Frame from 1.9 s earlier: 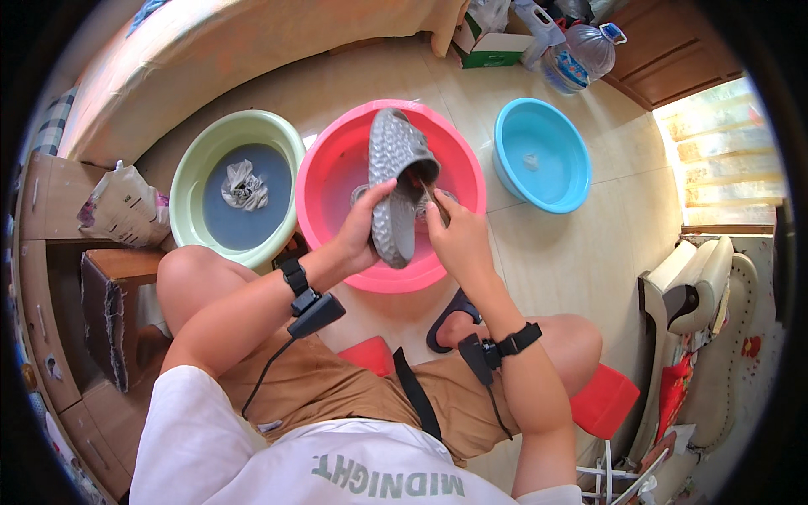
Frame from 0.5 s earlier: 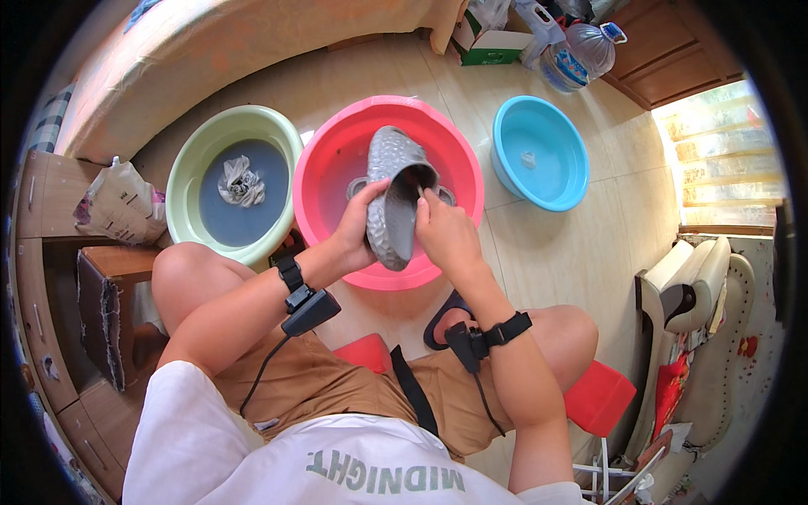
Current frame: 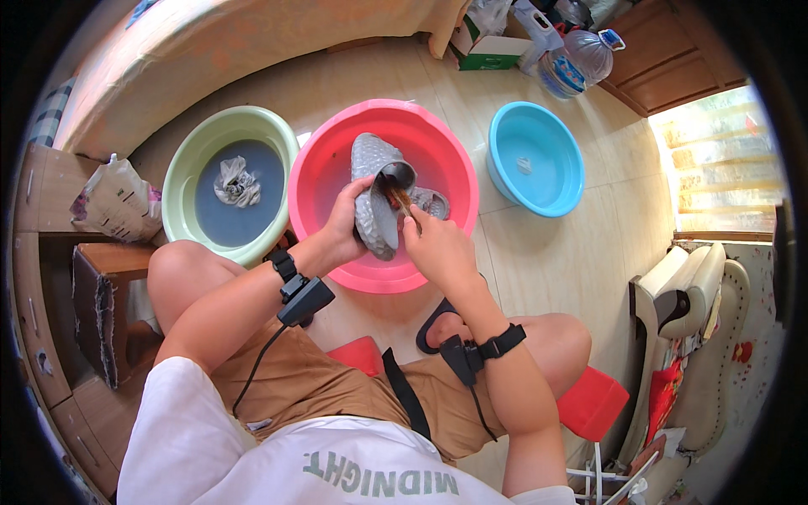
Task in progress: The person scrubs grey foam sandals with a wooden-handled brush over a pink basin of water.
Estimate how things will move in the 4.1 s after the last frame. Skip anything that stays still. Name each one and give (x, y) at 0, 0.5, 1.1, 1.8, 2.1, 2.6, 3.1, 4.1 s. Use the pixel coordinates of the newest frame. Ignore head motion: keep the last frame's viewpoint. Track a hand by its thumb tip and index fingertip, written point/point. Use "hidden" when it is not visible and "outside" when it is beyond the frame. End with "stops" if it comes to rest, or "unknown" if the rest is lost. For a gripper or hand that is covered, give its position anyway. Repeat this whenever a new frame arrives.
grey foam sandal: (379, 193) (391, 198) (397, 195) (390, 193) (395, 198) (390, 193) (379, 179) (384, 181)
wooden-handled scrub brush: (401, 201) (414, 195) (419, 191) (406, 186) (420, 188) (411, 182) (400, 190) (414, 205)
left hand: (373, 176)/(400, 185) (383, 182)/(406, 191) (390, 180)/(414, 189) (382, 179)/(409, 189) (386, 182)/(411, 192) (383, 175)/(411, 183) (373, 162)/(401, 174) (381, 172)/(399, 181)
right hand: (411, 221)/(415, 210) (415, 206)/(419, 196) (420, 202)/(427, 190) (415, 204)/(416, 196) (423, 198)/(424, 192) (415, 200)/(420, 189) (406, 222)/(415, 207) (414, 218)/(425, 223)

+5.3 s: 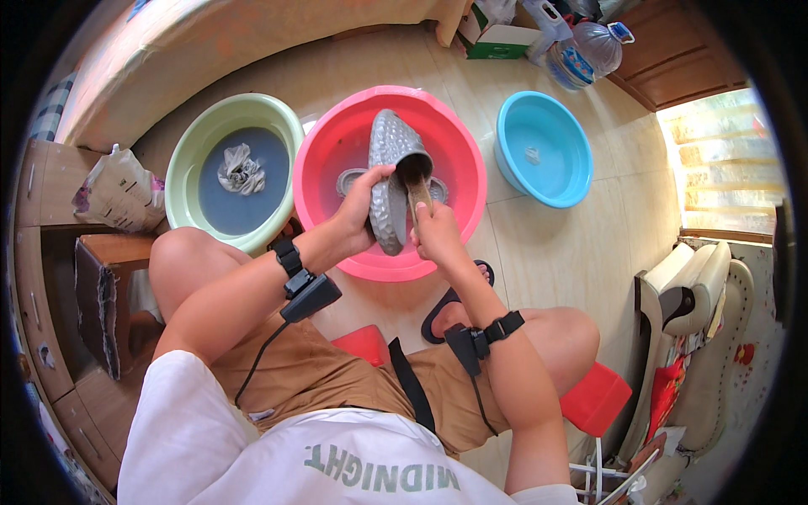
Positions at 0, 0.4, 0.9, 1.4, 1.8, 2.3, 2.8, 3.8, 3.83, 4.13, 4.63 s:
grey foam sandal: (394, 177) (384, 167) (396, 183) (391, 177) (391, 175) (401, 144) (424, 166) (401, 162) (400, 162) (388, 159) (413, 173)
wooden-handled scrub brush: (418, 193) (405, 193) (420, 198) (411, 198) (417, 196) (425, 184) (430, 197) (408, 199) (407, 200) (394, 203) (428, 197)
left hand: (390, 164)/(414, 177) (383, 157)/(406, 169) (392, 172)/(412, 186) (385, 166)/(412, 179) (384, 162)/(412, 177) (394, 152)/(404, 146) (420, 194)/(415, 158) (398, 168)/(403, 165) (396, 165)/(402, 166) (385, 163)/(390, 163) (411, 188)/(411, 169)
right hand: (419, 203)/(414, 217) (410, 208)/(406, 222) (422, 201)/(416, 216) (419, 210)/(410, 222) (425, 202)/(415, 216) (413, 202)/(424, 208) (415, 203)/(421, 194) (399, 231)/(400, 225) (397, 234)/(399, 228) (389, 251)/(401, 244) (418, 214)/(421, 205)

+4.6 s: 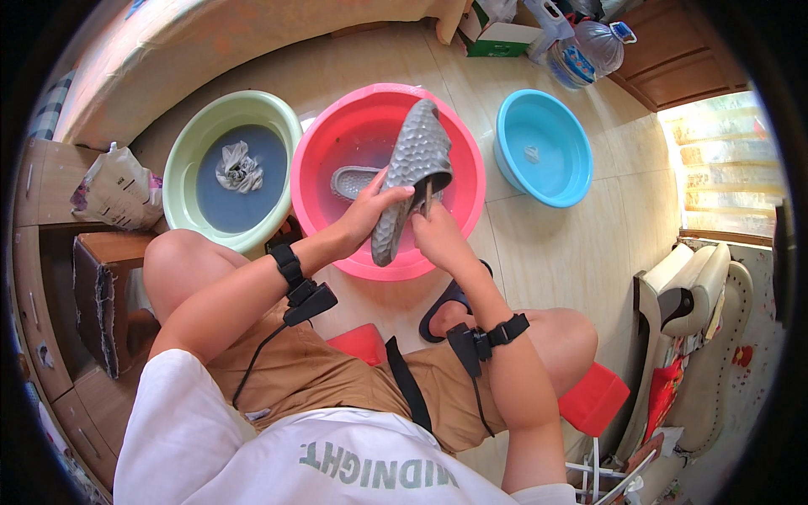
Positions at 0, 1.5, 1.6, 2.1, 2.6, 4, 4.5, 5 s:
grey foam sandal: (413, 173) (394, 156) (393, 155) (412, 155) (411, 154) (421, 154) (421, 152) (433, 159)
wooden-handled scrub brush: (428, 197) (399, 195) (400, 195) (424, 202) (424, 186) (434, 176) (440, 170) (462, 163)
left hand: (411, 188)/(411, 168) (390, 155)/(400, 166) (392, 158)/(395, 152) (406, 165)/(411, 153) (412, 163)/(414, 162) (410, 153)/(429, 180) (407, 147)/(430, 173) (420, 148)/(450, 167)
right hand: (418, 213)/(420, 205) (395, 242)/(405, 238) (391, 241)/(398, 241) (430, 194)/(408, 204) (432, 183)/(413, 193) (445, 174)/(423, 182) (454, 171)/(430, 180) (477, 165)/(453, 167)

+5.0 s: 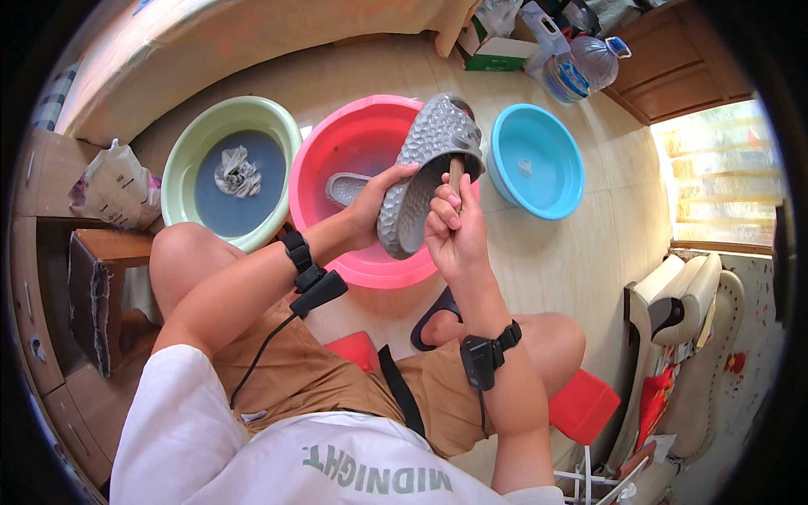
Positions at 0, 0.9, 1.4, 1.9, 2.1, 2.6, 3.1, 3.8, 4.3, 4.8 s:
grey foam sandal: (428, 170) (430, 180) (424, 173) (427, 178) (429, 180) (389, 146) (385, 138) (408, 159) (398, 145) (407, 162)
wooden-handled scrub brush: (456, 174) (461, 179) (461, 171) (462, 166) (470, 170) (418, 183) (419, 179) (433, 183) (426, 184) (438, 189)
right hand: (470, 176)/(447, 178) (472, 179)/(455, 178) (473, 177)/(461, 178) (479, 182)/(468, 182) (479, 180)/(470, 180) (429, 201)/(413, 216) (425, 206)/(429, 214) (433, 188)/(420, 209) (427, 202)/(413, 228) (437, 193)/(420, 217)

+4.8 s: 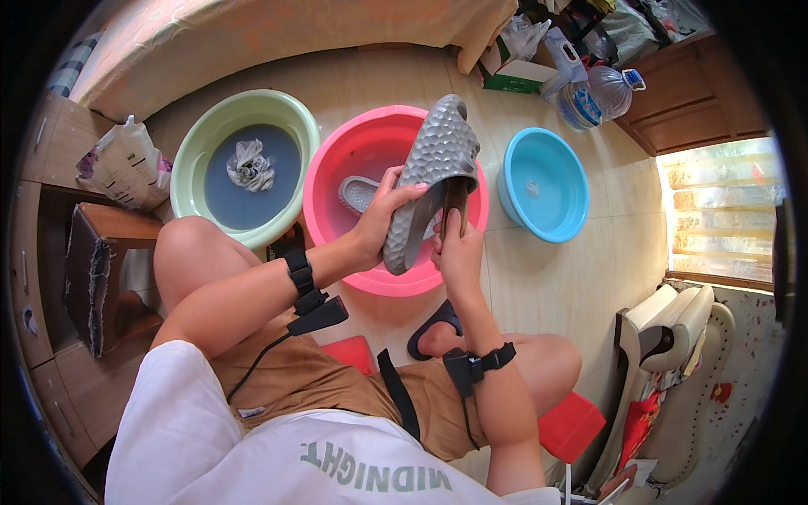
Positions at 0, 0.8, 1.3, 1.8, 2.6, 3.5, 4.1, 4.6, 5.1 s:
grey foam sandal: (432, 177) (428, 176) (433, 164) (429, 163) (431, 172) (394, 177) (392, 193) (379, 217) (421, 220)
wooden-handled scrub brush: (456, 206) (451, 204) (455, 200) (452, 200) (458, 199) (416, 218) (407, 240) (387, 269) (411, 267)
left hand: (421, 185)/(420, 172) (419, 185)/(415, 171) (424, 174)/(422, 158) (421, 175)/(417, 164) (419, 178)/(420, 167) (381, 161)/(412, 174) (395, 206)/(374, 181) (388, 230)/(362, 203) (414, 252)/(402, 205)
right hand: (455, 210)/(436, 231) (453, 210)/(436, 235) (456, 214)/(437, 238) (457, 211)/(437, 237) (461, 205)/(443, 232) (430, 242)/(424, 270) (406, 278)/(406, 274) (381, 298)/(382, 299) (399, 257)/(396, 257)

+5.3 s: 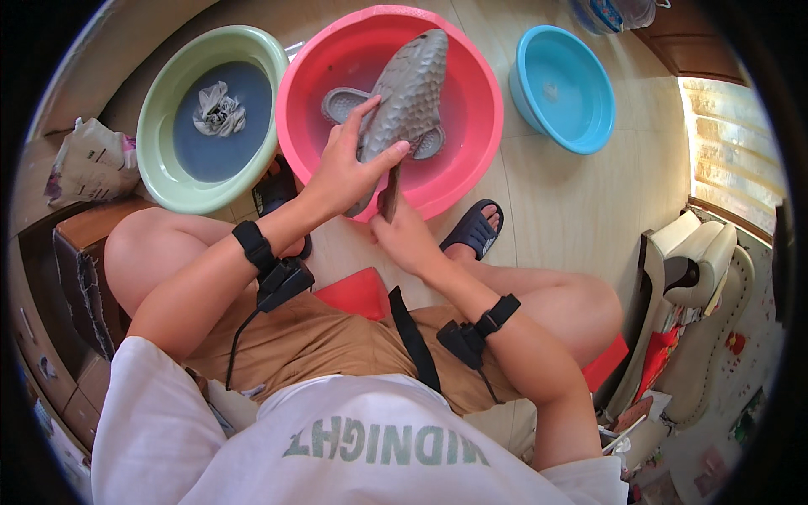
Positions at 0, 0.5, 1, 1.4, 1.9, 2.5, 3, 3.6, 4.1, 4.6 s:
grey foam sandal: (403, 114) (400, 102) (419, 115) (431, 116) (454, 110) (467, 98) (418, 57) (406, 50) (414, 65) (444, 123)
wooden-handled scrub brush: (390, 193) (390, 193) (410, 188) (411, 194) (447, 171) (415, 202) (405, 161) (393, 174) (404, 176) (441, 176)
left hand: (404, 150)/(378, 101) (407, 135)/(383, 93) (418, 163)/(399, 104) (418, 171)/(412, 105) (423, 173)/(425, 98) (432, 172)/(436, 86) (406, 105)/(384, 44) (402, 103)/(376, 39) (407, 120)/(384, 59) (432, 175)/(423, 110)
right hand: (373, 215)/(377, 189) (377, 226)/(383, 192) (394, 202)/(398, 176) (395, 206)/(397, 182) (425, 169)/(428, 150) (406, 187)/(413, 166) (391, 206)/(404, 185) (393, 216)/(402, 194) (392, 214)/(395, 187) (422, 171)/(421, 160)

